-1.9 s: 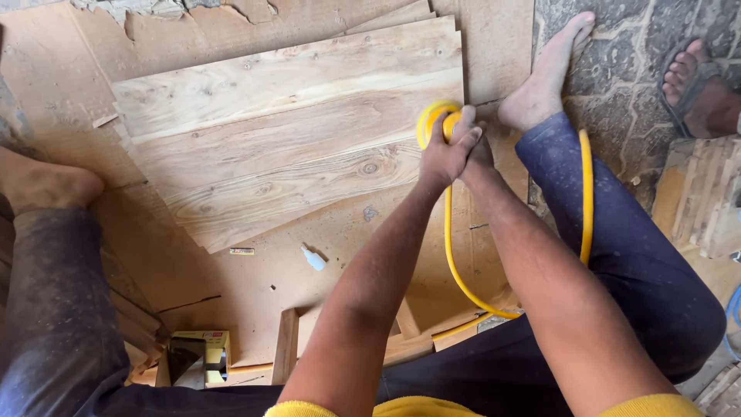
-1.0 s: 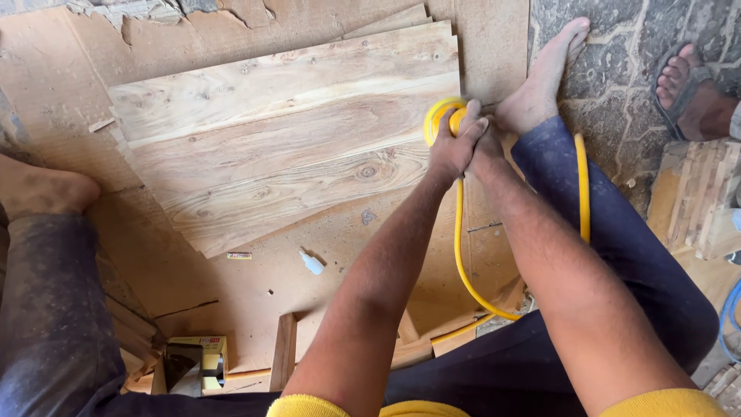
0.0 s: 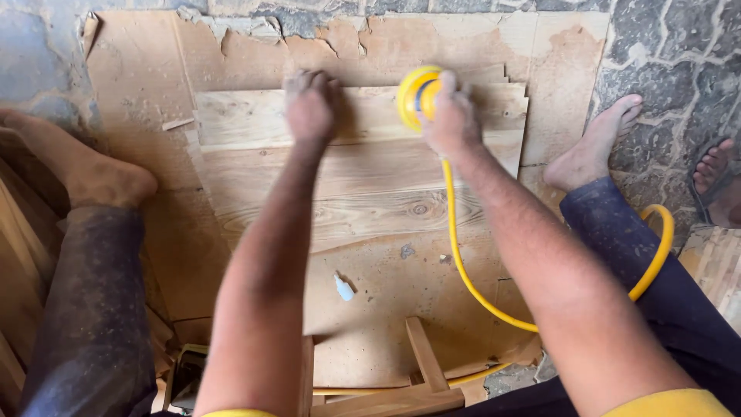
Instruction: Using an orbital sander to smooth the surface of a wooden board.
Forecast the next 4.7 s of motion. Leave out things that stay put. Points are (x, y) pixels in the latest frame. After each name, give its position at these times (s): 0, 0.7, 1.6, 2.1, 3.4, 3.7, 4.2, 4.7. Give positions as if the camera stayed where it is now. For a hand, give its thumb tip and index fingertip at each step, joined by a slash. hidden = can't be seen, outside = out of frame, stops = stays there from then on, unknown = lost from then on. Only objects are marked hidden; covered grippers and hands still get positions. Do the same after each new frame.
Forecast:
yellow orbital sander with air hose: (427, 98) (333, 106) (155, 141) (207, 190) (393, 137) (363, 143) (262, 153) (206, 181)
left hand: (342, 82)/(336, 79) (334, 115)/(316, 92) (137, 147)/(139, 123) (186, 191)/(191, 174) (419, 138)/(421, 117) (389, 145)/(392, 123) (259, 158)/(258, 139) (195, 188)/(193, 167)
right hand: (420, 118)/(444, 78) (332, 121)/(351, 76) (155, 166)/(162, 148) (214, 213)/(207, 189) (389, 161)/(407, 137) (366, 166)/(382, 148) (251, 176)/(266, 168) (203, 207)/(200, 185)

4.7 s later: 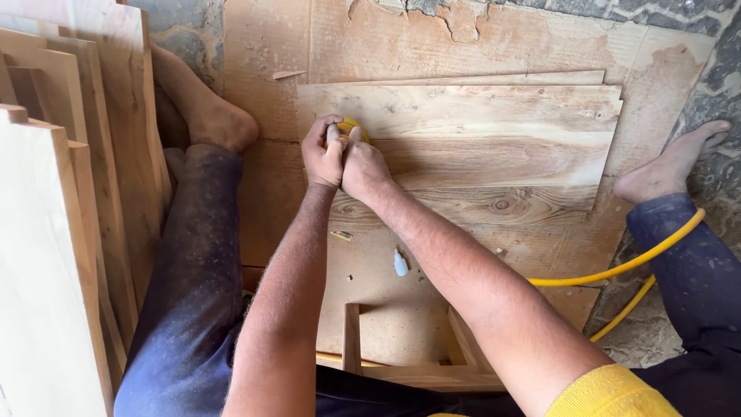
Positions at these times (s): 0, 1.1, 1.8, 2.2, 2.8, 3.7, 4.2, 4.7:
yellow orbital sander with air hose: (347, 136) (383, 163) (435, 168) (369, 170) (367, 163) (399, 175) (502, 193) (463, 188)
left hand: (339, 140)/(341, 120) (376, 159)/(381, 150) (454, 170)/(450, 151) (365, 162)/(371, 153) (357, 153)/(363, 145) (405, 170)/(407, 163) (532, 202)/(529, 188) (486, 204)/(448, 195)
right hand: (336, 160)/(337, 139) (377, 187)/(380, 181) (428, 183)/(443, 170) (359, 190)/(368, 175) (357, 186)/(362, 162) (396, 194)/(409, 180) (499, 212)/(516, 199) (461, 200)/(470, 201)

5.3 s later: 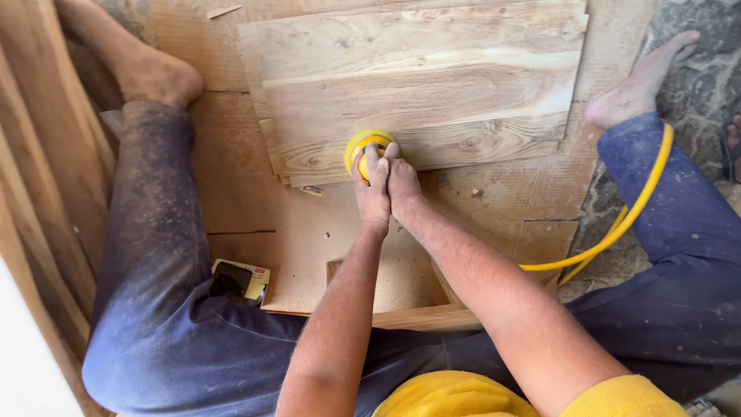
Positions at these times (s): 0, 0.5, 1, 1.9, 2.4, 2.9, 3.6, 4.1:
yellow orbital sander with air hose: (370, 156) (303, 165) (302, 175) (405, 174) (438, 172) (468, 157) (359, 142) (302, 119)
left hand: (384, 160)/(364, 149) (303, 168)/(293, 160) (299, 182)/(290, 173) (423, 182)/(397, 170) (462, 179)/(432, 165) (497, 166)/(468, 148) (371, 148)/(353, 135) (306, 119)/(290, 111)
right hand: (378, 169)/(379, 148) (310, 172)/(311, 163) (314, 185)/(307, 173) (413, 185)/(416, 178) (443, 184)/(448, 168) (470, 161)/(480, 154) (361, 152)/(367, 147) (308, 129)/(312, 122)

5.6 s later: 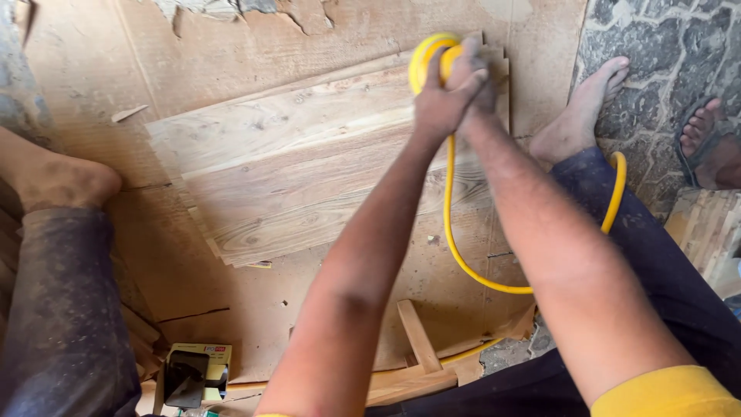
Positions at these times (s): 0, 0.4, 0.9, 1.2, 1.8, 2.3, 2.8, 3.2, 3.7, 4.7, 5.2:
yellow orbital sander with air hose: (440, 65) (310, 82) (157, 122) (141, 160) (233, 199) (382, 131) (482, 54) (525, 127) (499, 161) (439, 41) (454, 33)
small white glue bottle: (323, 278) (323, 278) (323, 278) (323, 278) (323, 278) (327, 274) (348, 260) (411, 101) (423, 74) (351, 130) (376, 92)
left hand: (487, 74)/(437, 48) (340, 86)/(299, 69) (160, 125)/(148, 122) (132, 165)/(129, 158) (234, 209)/(222, 193) (344, 266)/(314, 273) (352, 258)/(348, 258) (416, 106)/(405, 106) (430, 71)/(419, 80) (356, 129)/(353, 135) (381, 92)/(374, 104)
right hand: (460, 43)/(458, 62) (314, 65)/(337, 68) (155, 121)/(174, 107) (154, 164)/(142, 148) (236, 199)/(246, 192) (374, 150)/(401, 106) (469, 66)/(517, 24) (506, 136)/(552, 113) (482, 175)/(520, 146) (428, 62)/(462, 12) (442, 56)/(480, 10)

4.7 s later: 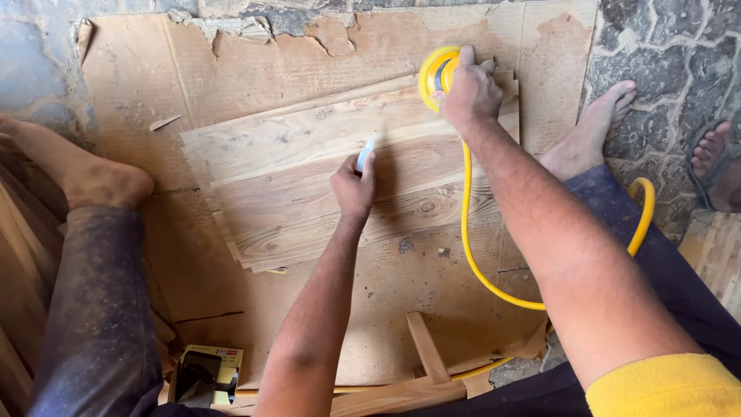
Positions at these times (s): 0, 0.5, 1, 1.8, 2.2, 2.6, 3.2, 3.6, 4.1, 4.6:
yellow orbital sander with air hose: (447, 78) (460, 71) (487, 93) (384, 72) (369, 84) (365, 96) (262, 121) (269, 120) (386, 174) (460, 204)
small white glue bottle: (366, 154) (390, 121) (395, 112) (338, 133) (319, 141) (306, 134) (270, 100) (286, 99) (417, 169) (389, 257)
left hand: (370, 153)/(367, 158) (394, 121)/(387, 131) (402, 110)/(395, 126) (342, 134)/(344, 148) (319, 137)/(325, 155) (308, 132)/(315, 152) (278, 108)/(269, 89) (290, 112)/(282, 95) (418, 183)/(413, 162) (397, 266)/(388, 262)
right hand: (437, 95)/(468, 53) (450, 90)/(483, 51) (474, 109)/(513, 74) (380, 94)/(398, 48) (366, 106)/(381, 59) (360, 118)/(375, 71) (268, 115)/(273, 110) (276, 121)/(283, 112) (384, 203)/(392, 184) (450, 218)/(475, 192)

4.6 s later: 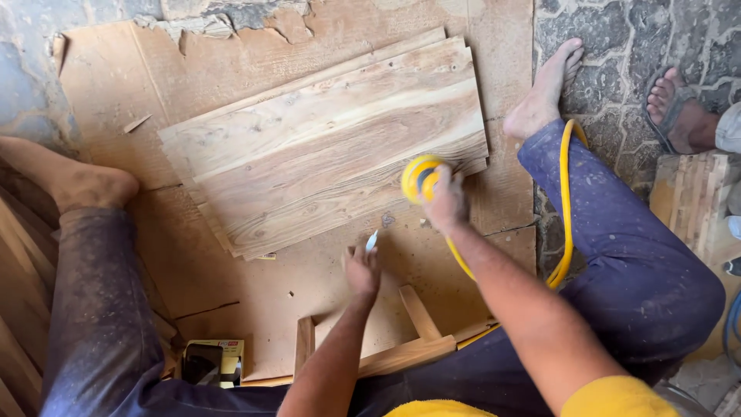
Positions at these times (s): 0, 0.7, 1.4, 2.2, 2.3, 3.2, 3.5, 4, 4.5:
yellow orbital sander with air hose: (427, 181) (455, 54) (494, 124) (600, 169) (562, 172) (392, 159) (330, 106) (381, 54) (424, 39)
wooden board with pinkish band and dark knot: (332, 147) (326, 147) (328, 157) outside outside hidden hidden hidden hidden
left hand: (375, 248)/(367, 245) (353, 210)/(345, 216) (341, 208)/(349, 199) outside outside (402, 157)/(386, 137) (355, 101)/(348, 94) (408, 44)/(405, 36) (462, 48)/(411, 33)
right hand: (419, 196)/(439, 167) (447, 70)/(477, 32) (478, 148)/(521, 112) (579, 186)/(651, 157) (548, 185)/(615, 161) (386, 174)/(394, 152) (331, 104)/(339, 116) (379, 71)/(391, 61) (451, 35)/(432, 27)

